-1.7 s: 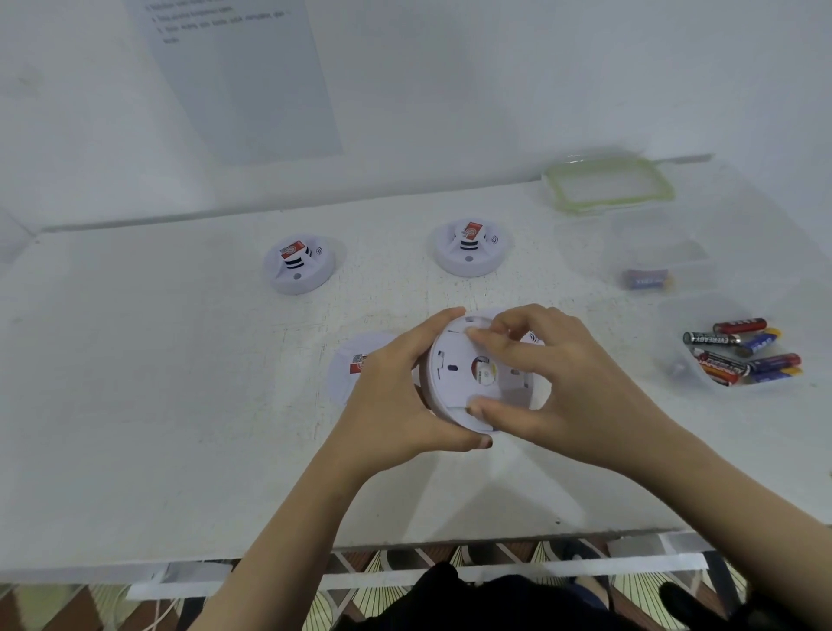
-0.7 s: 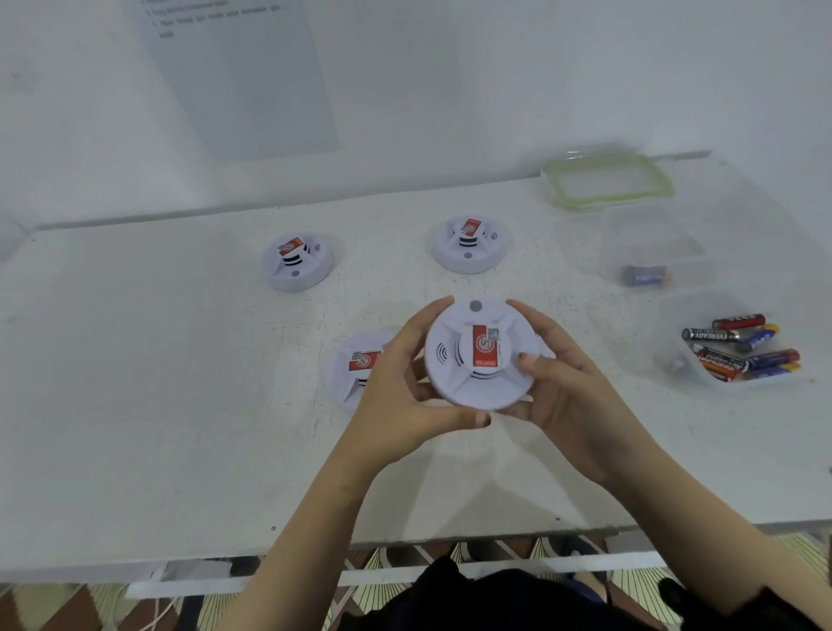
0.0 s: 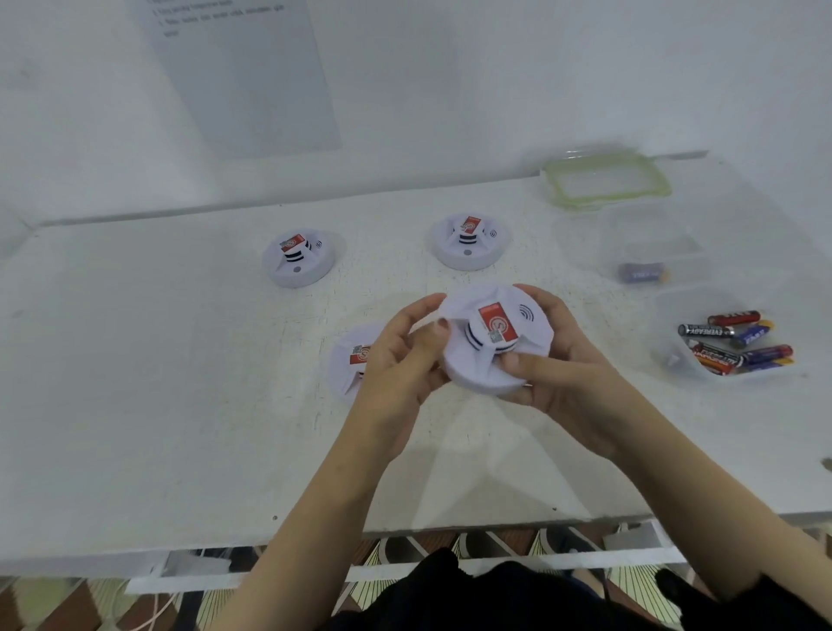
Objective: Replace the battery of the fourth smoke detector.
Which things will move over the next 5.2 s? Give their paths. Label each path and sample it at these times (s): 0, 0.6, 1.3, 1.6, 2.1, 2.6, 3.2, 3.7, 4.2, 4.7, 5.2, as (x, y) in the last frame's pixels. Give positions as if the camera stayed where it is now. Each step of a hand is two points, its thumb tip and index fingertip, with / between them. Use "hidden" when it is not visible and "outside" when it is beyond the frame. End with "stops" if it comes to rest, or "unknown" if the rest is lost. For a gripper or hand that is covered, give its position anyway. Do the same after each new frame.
white round smoke detector: (494, 337) (482, 351) (482, 359) (482, 361) (485, 364) (487, 370) (484, 374) (481, 374) (481, 370) (476, 362) (467, 349)
left hand: (455, 325)/(449, 302) (443, 361)/(442, 308) (461, 408)/(446, 318) (460, 409)/(445, 319) (462, 415)/(449, 324) (468, 423)/(452, 327) (463, 426)/(449, 329) (461, 424)/(446, 330) (460, 419)/(446, 327) (454, 408)/(442, 317) (446, 395)/(434, 309)
right hand: (502, 367)/(500, 291) (494, 397)/(497, 297) (494, 403)/(489, 312) (495, 405)/(489, 313) (499, 410)/(491, 316) (499, 417)/(491, 318) (508, 388)/(497, 319) (504, 388)/(493, 320) (501, 383)/(493, 318) (496, 372)/(491, 310) (485, 358)/(482, 300)

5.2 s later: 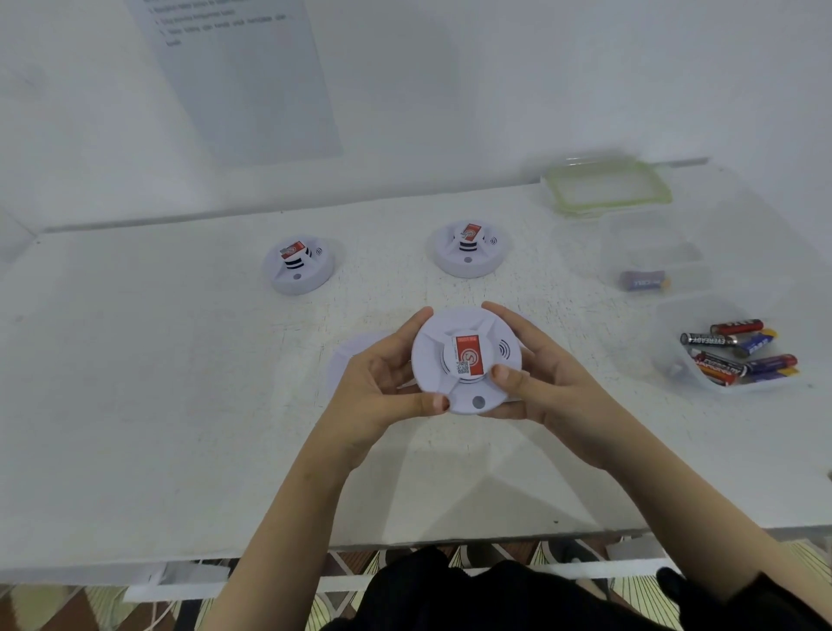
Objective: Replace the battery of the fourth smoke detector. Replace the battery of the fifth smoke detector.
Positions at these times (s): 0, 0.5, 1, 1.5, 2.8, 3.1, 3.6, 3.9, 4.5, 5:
white round smoke detector: (467, 359) (422, 289) (381, 252) (384, 260) stops
white round smoke detector: (299, 264) (299, 264) (299, 264) (299, 264) (299, 245) (379, 235) (455, 323) (474, 316) (484, 347) (486, 371)
white mounting plate with round hole: hidden hidden hidden hidden hidden (381, 239) (455, 325) (474, 318) (481, 346) (483, 366)
left hand: (445, 406)/(434, 318) (413, 345)/(401, 254) (373, 291)/(370, 233) (374, 287)/(359, 230) (287, 292)/(258, 254) (318, 235)/(327, 215) (411, 278)/(420, 266) (511, 391)/(441, 274) (513, 409)/(460, 292) (498, 434)/(476, 325)
right hand: (484, 369)/(482, 309) (425, 333)/(425, 247) (383, 282)/(394, 227) (383, 281)/(400, 246) (279, 244)/(302, 245) (415, 181)/(361, 223) (475, 308)/(463, 285) (487, 329)/(504, 284) (500, 389)/(476, 298) (506, 410)/(463, 325)

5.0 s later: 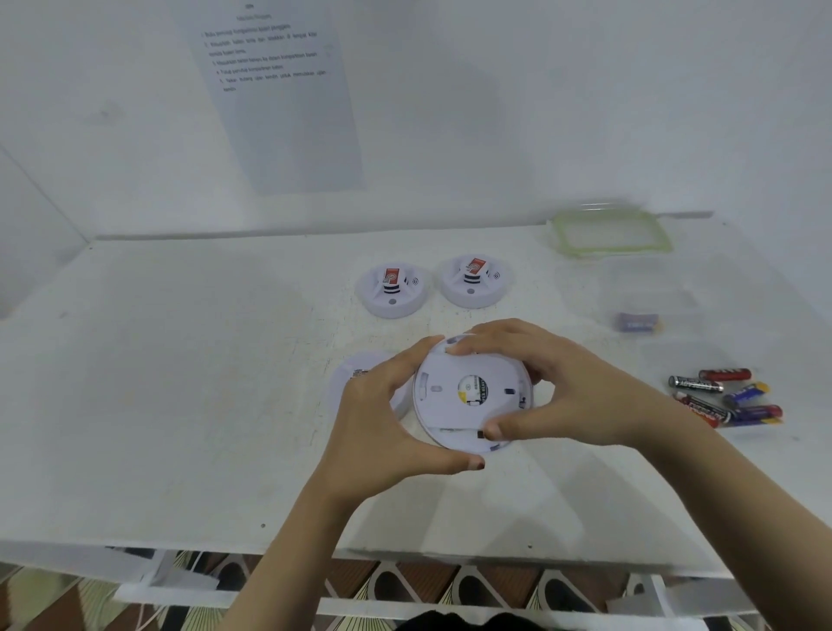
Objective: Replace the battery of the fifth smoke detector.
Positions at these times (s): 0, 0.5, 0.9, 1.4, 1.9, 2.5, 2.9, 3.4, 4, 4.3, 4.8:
white round smoke detector: (472, 393) (470, 417) (462, 411) (425, 393) (440, 374) (568, 365) (642, 359) (679, 354) (681, 338) (668, 317) (684, 318)
white mounting plate with round hole: (473, 390) (472, 413) (465, 408) (497, 428) (518, 484) (543, 470) stops
dark blue battery with red end: hidden hidden hidden (455, 384) (469, 374) (599, 367) (670, 365) (708, 356) (716, 333) (769, 340) (739, 378)
black and silver battery: hidden hidden hidden (440, 387) (454, 373) (588, 362) (663, 357) (703, 353) (701, 334) (689, 313) (707, 315)
left hand: (474, 451)/(461, 348) (477, 481)/(466, 363) (463, 475)/(459, 358) (428, 447)/(429, 354) (454, 437)/(435, 330) (585, 434)/(552, 320) (669, 420)/(629, 302) (703, 412)/(667, 301) (712, 384)/(661, 289) (710, 360)/(644, 270) (728, 358)/(657, 273)
right hand: (481, 427)/(449, 347) (483, 452)/(437, 372) (479, 445)/(445, 370) (507, 472)/(484, 399) (520, 484)/(496, 420) (617, 370)/(605, 320) (674, 349)/(679, 344) (709, 343)/(729, 336) (745, 325)/(732, 298) (790, 317)/(803, 310) (741, 327)/(697, 279)

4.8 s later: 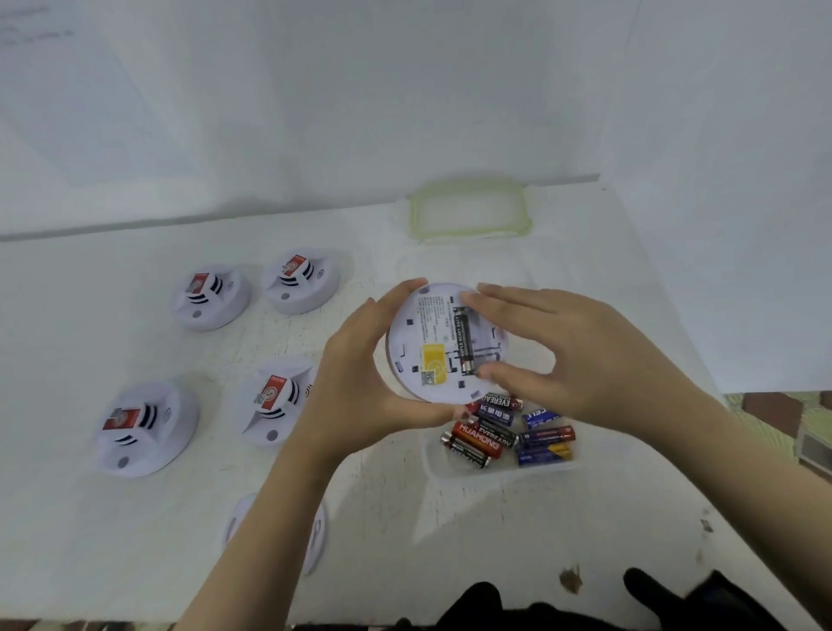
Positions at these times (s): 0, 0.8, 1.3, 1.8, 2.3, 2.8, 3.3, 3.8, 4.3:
white round smoke detector: (446, 343) (466, 348) (466, 365) (466, 367) (461, 361) (461, 359) (457, 353) (402, 314) (397, 292)
black and silver battery: (464, 341) (485, 347) (486, 357) (485, 360) (482, 358) (489, 352) (489, 340) (532, 413) (552, 412)
left hand: (470, 399)/(424, 286) (486, 404)/(449, 293) (485, 422)/(451, 311) (484, 424)/(456, 310) (476, 420)/(450, 309) (481, 415)/(453, 303) (475, 412)/(441, 300) (437, 360)/(372, 274) (434, 338)/(362, 255)
right hand: (480, 364)/(463, 294) (499, 371)/(475, 309) (497, 390)/(473, 318) (492, 384)/(484, 339) (493, 394)/(474, 304) (495, 354)/(478, 328) (494, 356)/(478, 324) (545, 398)/(514, 408) (475, 301)/(455, 300)

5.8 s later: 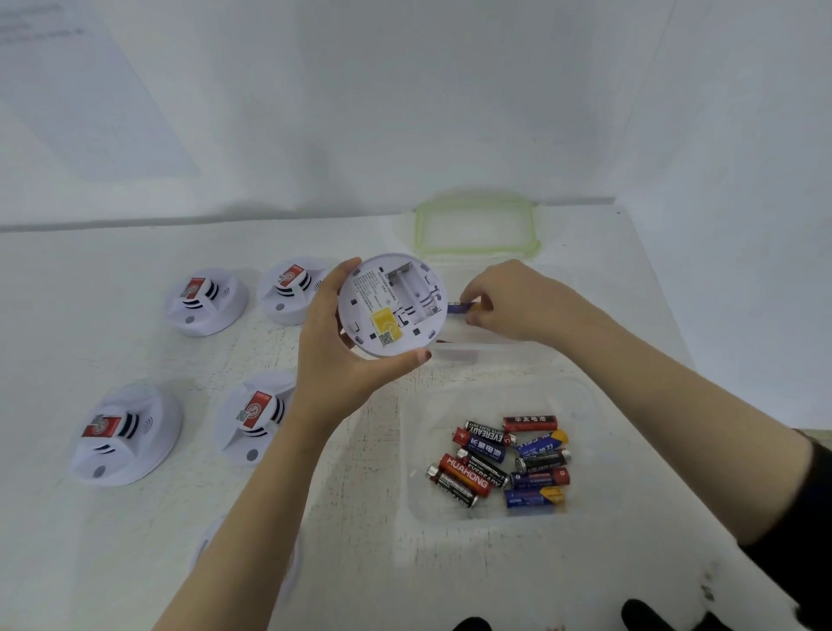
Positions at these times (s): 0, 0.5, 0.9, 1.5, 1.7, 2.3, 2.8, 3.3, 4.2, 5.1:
white round smoke detector: (393, 306) (397, 307) (402, 310) (422, 313) (430, 322) (441, 324) (441, 334) (373, 308) (385, 314) (408, 330)
blue battery with yellow end: (462, 308) (466, 295) (458, 267) (450, 298) (464, 318) (476, 317) (480, 328) (403, 292) (415, 302) (436, 308)
red battery: (460, 350) (460, 350) (460, 350) (460, 350) (460, 350) (460, 350) (460, 350) (460, 350) (454, 336) (425, 339)
left hand: (426, 350)/(363, 261) (428, 354)/(372, 266) (436, 362)/(381, 264) (459, 367)/(403, 255) (467, 375)/(410, 262) (477, 379)/(415, 263) (475, 389)/(416, 273) (415, 354)/(353, 253) (422, 366)/(367, 263) (448, 383)/(391, 273)
right hand: (468, 307)/(459, 300) (473, 284)/(469, 293) (468, 258)/(485, 248) (446, 284)/(436, 267) (458, 285)/(456, 289) (463, 270)/(443, 244) (463, 282)/(440, 262) (455, 339)/(448, 331) (451, 335)/(451, 327) (441, 325)/(434, 315)

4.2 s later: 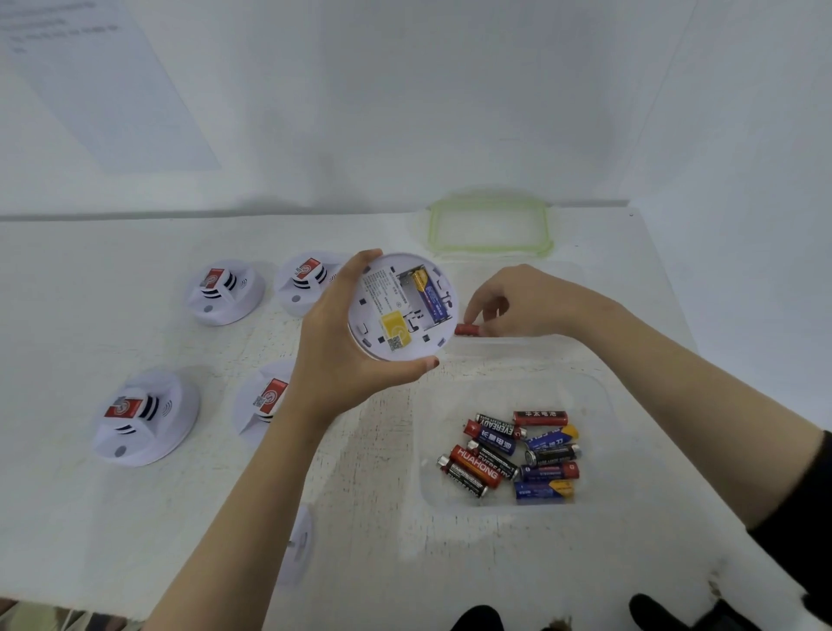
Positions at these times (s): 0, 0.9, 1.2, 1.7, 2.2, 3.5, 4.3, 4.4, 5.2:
white round smoke detector: (402, 307) (424, 322) (422, 332) (442, 350) (451, 374) (84, 475) (90, 496) (90, 489) (104, 475)
white mounting plate with round hole: (295, 544) (295, 544) (295, 544) (295, 544) (295, 544) (247, 550) (119, 498) (116, 493) (122, 471)
blue battery with yellow end: (432, 295) (452, 300) (453, 311) (479, 334) (488, 356) (122, 460) hidden hidden hidden
red battery: (469, 329) (450, 317) (444, 335) (465, 359) (474, 386) (1, 502) outside outside (2, 498)
left hand: (437, 358)/(384, 257) (462, 374)/(409, 266) (462, 383)/(407, 273) (475, 409)/(421, 281) (485, 440)/(428, 308) (104, 549)/(91, 411) (78, 573)/(101, 423) (77, 569)/(100, 417) (85, 556)/(121, 405)
right hand: (464, 331)/(464, 323) (457, 317)/(451, 308) (459, 354)/(440, 331) (481, 374)/(473, 277) (480, 399)/(478, 309) (203, 608)/(242, 501) (81, 546)/(117, 451) (82, 537)/(112, 445) (92, 511)/(117, 425)

